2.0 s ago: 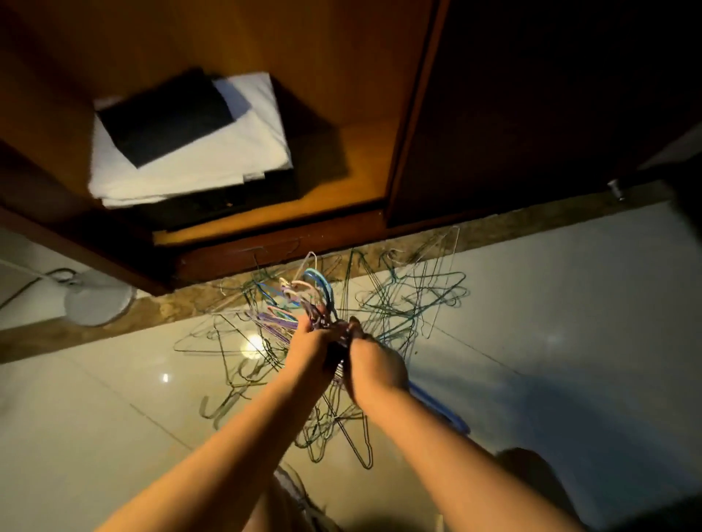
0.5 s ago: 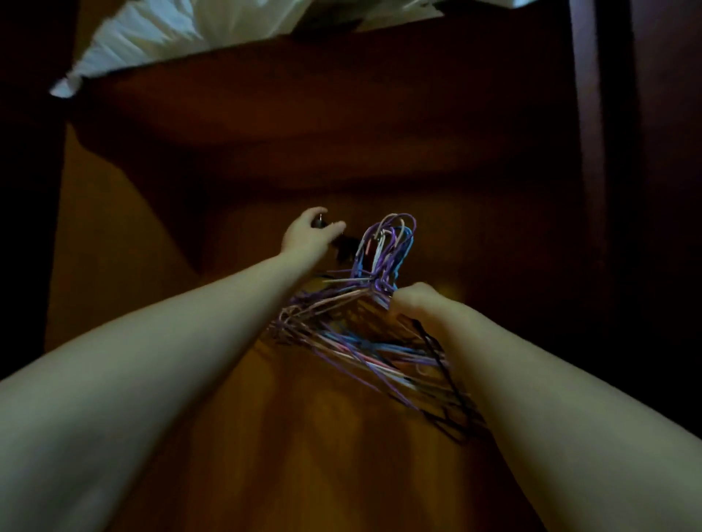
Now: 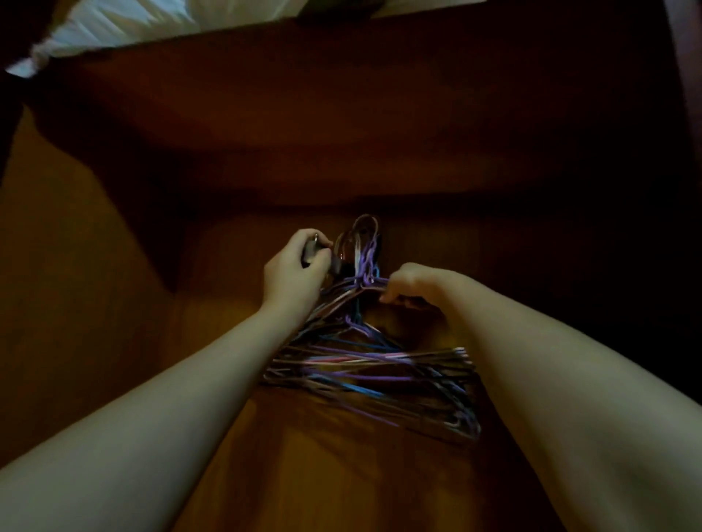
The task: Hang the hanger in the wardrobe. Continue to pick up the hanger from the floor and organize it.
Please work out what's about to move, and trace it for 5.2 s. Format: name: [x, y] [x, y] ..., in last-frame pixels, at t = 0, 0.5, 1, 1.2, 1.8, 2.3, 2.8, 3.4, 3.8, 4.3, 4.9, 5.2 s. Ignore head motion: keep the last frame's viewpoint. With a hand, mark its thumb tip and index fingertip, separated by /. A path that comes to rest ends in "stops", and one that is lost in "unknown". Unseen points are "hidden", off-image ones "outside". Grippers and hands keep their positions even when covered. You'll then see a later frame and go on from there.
bunch of purple, pink and blue hangers: [371, 342] [351, 359] [341, 360] [340, 360] [358, 362] [285, 379] outside hidden hidden hidden hidden hidden
left hand: [327, 249]/[330, 245] [326, 250]/[334, 247] [333, 249]/[341, 243] [326, 250]/[335, 247] [321, 249]/[332, 244] [223, 347]/[235, 326] unknown
right hand: [385, 300]/[390, 299] [374, 333]/[373, 328] [349, 306]/[355, 290] [346, 306]/[361, 285] [352, 318]/[358, 303] [341, 369]/[339, 371] unknown

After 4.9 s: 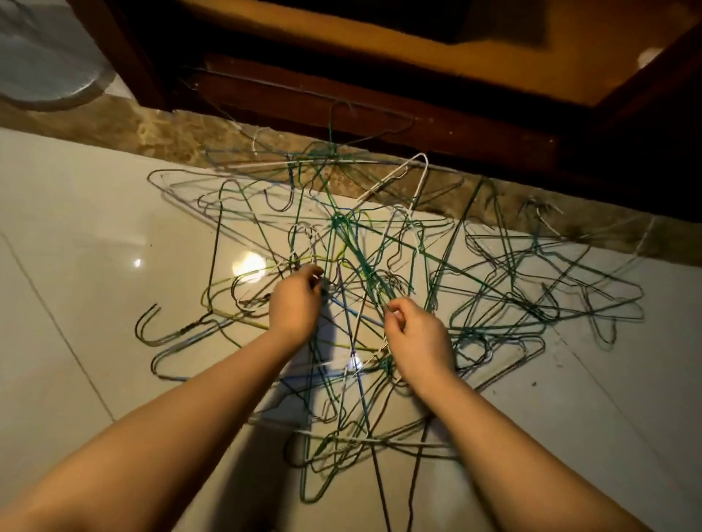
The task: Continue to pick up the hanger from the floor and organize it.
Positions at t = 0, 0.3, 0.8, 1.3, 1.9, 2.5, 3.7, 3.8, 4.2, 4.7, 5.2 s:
green wire hanger: hidden hidden hidden [470, 385] [468, 381] [493, 304] [266, 342] [260, 340] [246, 339] [236, 337] [237, 338]
blue wire hanger: hidden hidden hidden hidden hidden hidden hidden hidden [386, 227] [373, 209] [380, 199]
left hand: [318, 280]/[318, 266] [328, 286]/[321, 271] [360, 303]/[344, 272] [353, 309]/[337, 274] [360, 304]/[347, 271] [390, 210]/[381, 174] [274, 278]/[294, 275] [265, 280]/[284, 277] [255, 278]/[276, 273] [241, 275]/[261, 265] [242, 273]/[262, 265]
right hand: [389, 309]/[385, 305] [390, 335]/[386, 319] [414, 364]/[454, 316] [403, 397]/[447, 337] [496, 379]/[485, 355] [534, 370]/[537, 337] [373, 283]/[378, 262] [371, 279]/[375, 261] [397, 231]/[405, 222] [399, 233]/[405, 209] [413, 214]/[423, 203]

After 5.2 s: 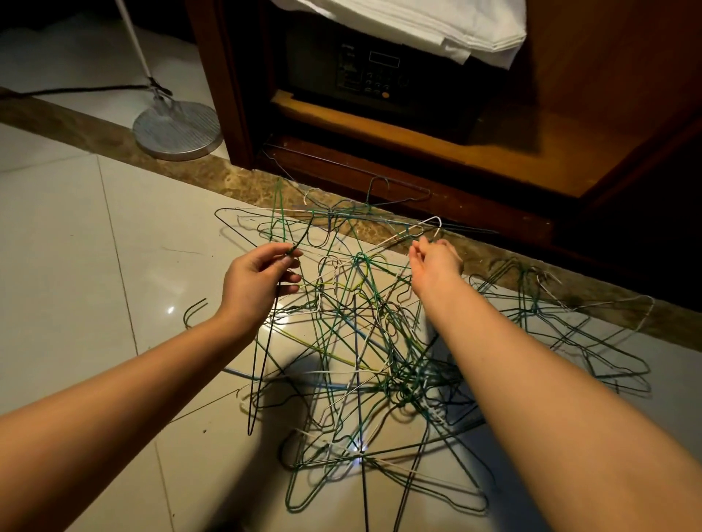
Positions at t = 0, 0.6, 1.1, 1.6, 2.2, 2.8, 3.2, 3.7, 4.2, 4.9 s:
green wire hanger: [272, 302] [298, 280] [312, 281] [329, 280] [314, 277] [287, 273] [375, 312] [368, 348] [311, 349] [263, 360]
blue wire hanger: [395, 233] [399, 223] [393, 213] [403, 205] [427, 143] [470, 150] [451, 276] [396, 328] [314, 342] [257, 355]
left hand: [285, 258]/[301, 251] [314, 237]/[330, 232] [320, 245]/[336, 240] [336, 240]/[353, 235] [318, 224]/[336, 217] [303, 228]/[312, 214] [410, 252]/[428, 245] [407, 294]/[423, 270] [348, 298]/[356, 281] [286, 323]/[293, 296]
right hand: [420, 248]/[428, 239] [415, 253]/[429, 247] [393, 267]/[400, 252] [403, 266]/[413, 258] [431, 247]/[428, 230] [526, 181]/[516, 181] [503, 219]/[495, 238] [477, 269]/[473, 279] [449, 287]/[436, 297] [413, 365]/[402, 354]

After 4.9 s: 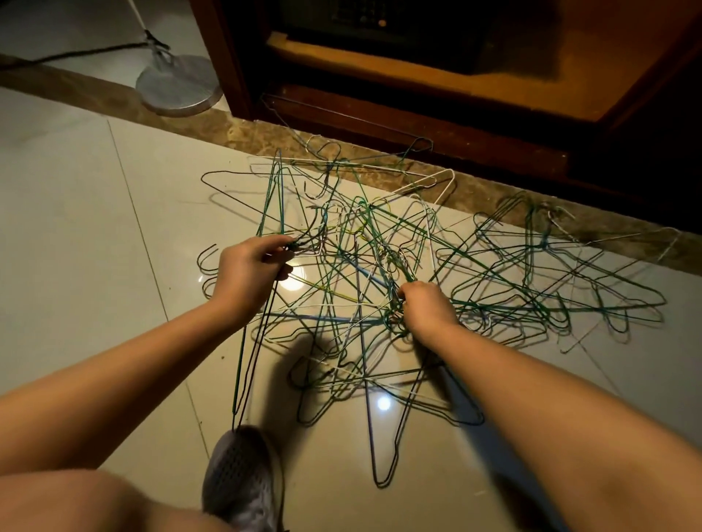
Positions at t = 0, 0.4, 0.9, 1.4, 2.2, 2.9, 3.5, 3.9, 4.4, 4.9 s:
green wire hanger: [263, 287] [274, 294] [305, 301] [327, 304] [353, 296] [350, 298] [332, 297] [336, 297] [331, 300] [327, 299]
blue wire hanger: [258, 283] [269, 289] [302, 295] [330, 296] [356, 289] [353, 290] [334, 289] [339, 290] [334, 293] [330, 292]
small bunch of green wire hangers: [488, 274] [488, 274] [488, 274] [488, 274] [487, 276] [476, 259] [469, 260] [474, 261] [466, 255] [463, 257]
left hand: [283, 254]/[288, 228] [290, 260]/[298, 241] [329, 258]/[340, 252] [369, 271]/[381, 261] [397, 263]/[408, 254] [390, 265]/[404, 262] [373, 257]/[385, 251] [379, 256]/[394, 257] [373, 261]/[388, 263] [367, 259]/[383, 256]
right hand: [413, 299]/[403, 290] [401, 308]/[414, 288] [460, 301]/[466, 284] [508, 307]/[514, 293] [479, 282]/[490, 301] [479, 266]/[483, 264] [484, 267]/[485, 259] [484, 256]/[479, 252] [467, 252]/[466, 249] [473, 235]/[469, 240]

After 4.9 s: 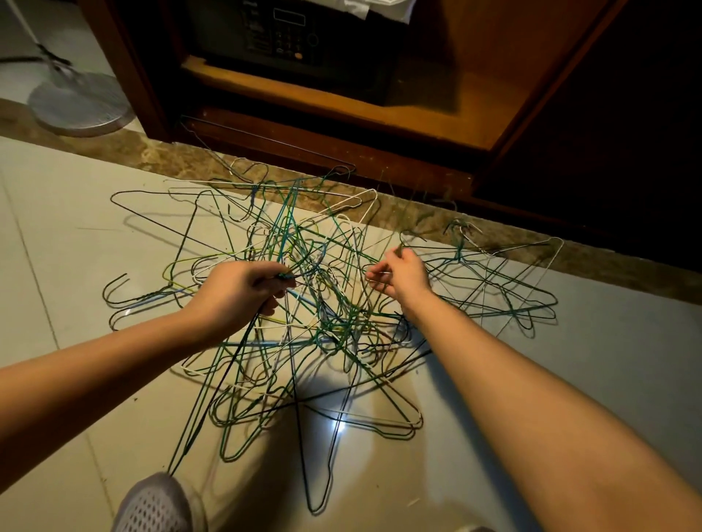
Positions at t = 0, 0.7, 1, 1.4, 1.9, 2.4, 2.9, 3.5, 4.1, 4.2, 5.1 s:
green wire hanger: [241, 324] [252, 320] [254, 324] [249, 330] [241, 337] [233, 318] [356, 273] [345, 301] [319, 305] [317, 306] [341, 311]
blue wire hanger: [245, 316] [254, 314] [257, 317] [252, 324] [243, 331] [235, 310] [354, 262] [345, 290] [321, 293] [320, 295] [339, 299]
small bunch of green wire hangers: [382, 272] [420, 282] [421, 290] [422, 295] [411, 287] [396, 252] [384, 282] [364, 303] [324, 305] [320, 307] [348, 318]
left hand: [283, 280]/[298, 276] [292, 276]/[306, 273] [296, 279]/[314, 280] [291, 292]/[308, 289] [280, 295]/[296, 292] [262, 260]/[276, 255] [373, 208]/[379, 189] [372, 232]/[375, 219] [345, 231]/[360, 227] [346, 231]/[360, 231] [359, 237]/[363, 214]
right hand: [389, 251]/[384, 255] [435, 257]/[415, 275] [432, 265]/[422, 280] [436, 272]/[427, 283] [431, 252]/[423, 259] [389, 221]/[397, 229] [359, 206]/[371, 216] [364, 234]/[359, 226] [361, 251]/[359, 259] [370, 257]/[370, 268] [360, 235]/[353, 214]

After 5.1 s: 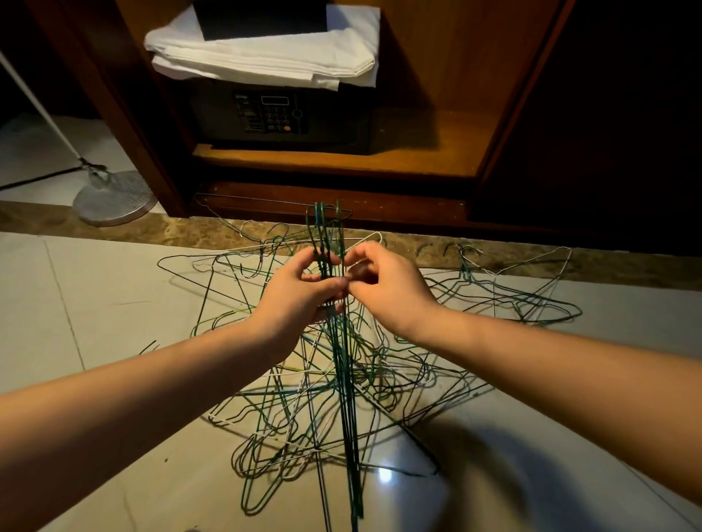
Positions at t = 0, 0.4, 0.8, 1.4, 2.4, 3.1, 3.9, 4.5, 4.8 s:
small bunch of green wire hangers: [344, 356] [311, 305] [275, 299] [228, 297] [220, 309] [266, 327] [238, 332] [296, 319] [338, 300]
green wire hanger: hidden [350, 280] [350, 280] [307, 242] [279, 194] [239, 215] [367, 248] [342, 296] [373, 273]
left hand: [344, 281]/[346, 260] [322, 246]/[328, 230] [278, 222]/[283, 221] [226, 223]/[233, 215] [211, 245]/[206, 233] [277, 249]/[286, 241] [242, 269]/[247, 268] [328, 253]/[335, 233] [365, 233]/[369, 221]
right hand: [346, 279]/[336, 261] [392, 239]/[382, 237] [365, 278]/[374, 258] [367, 283]/[366, 268] [359, 260]/[365, 244] [273, 266]/[275, 245] [363, 211]/[363, 219] [324, 244]/[322, 237] [366, 230]/[357, 224]

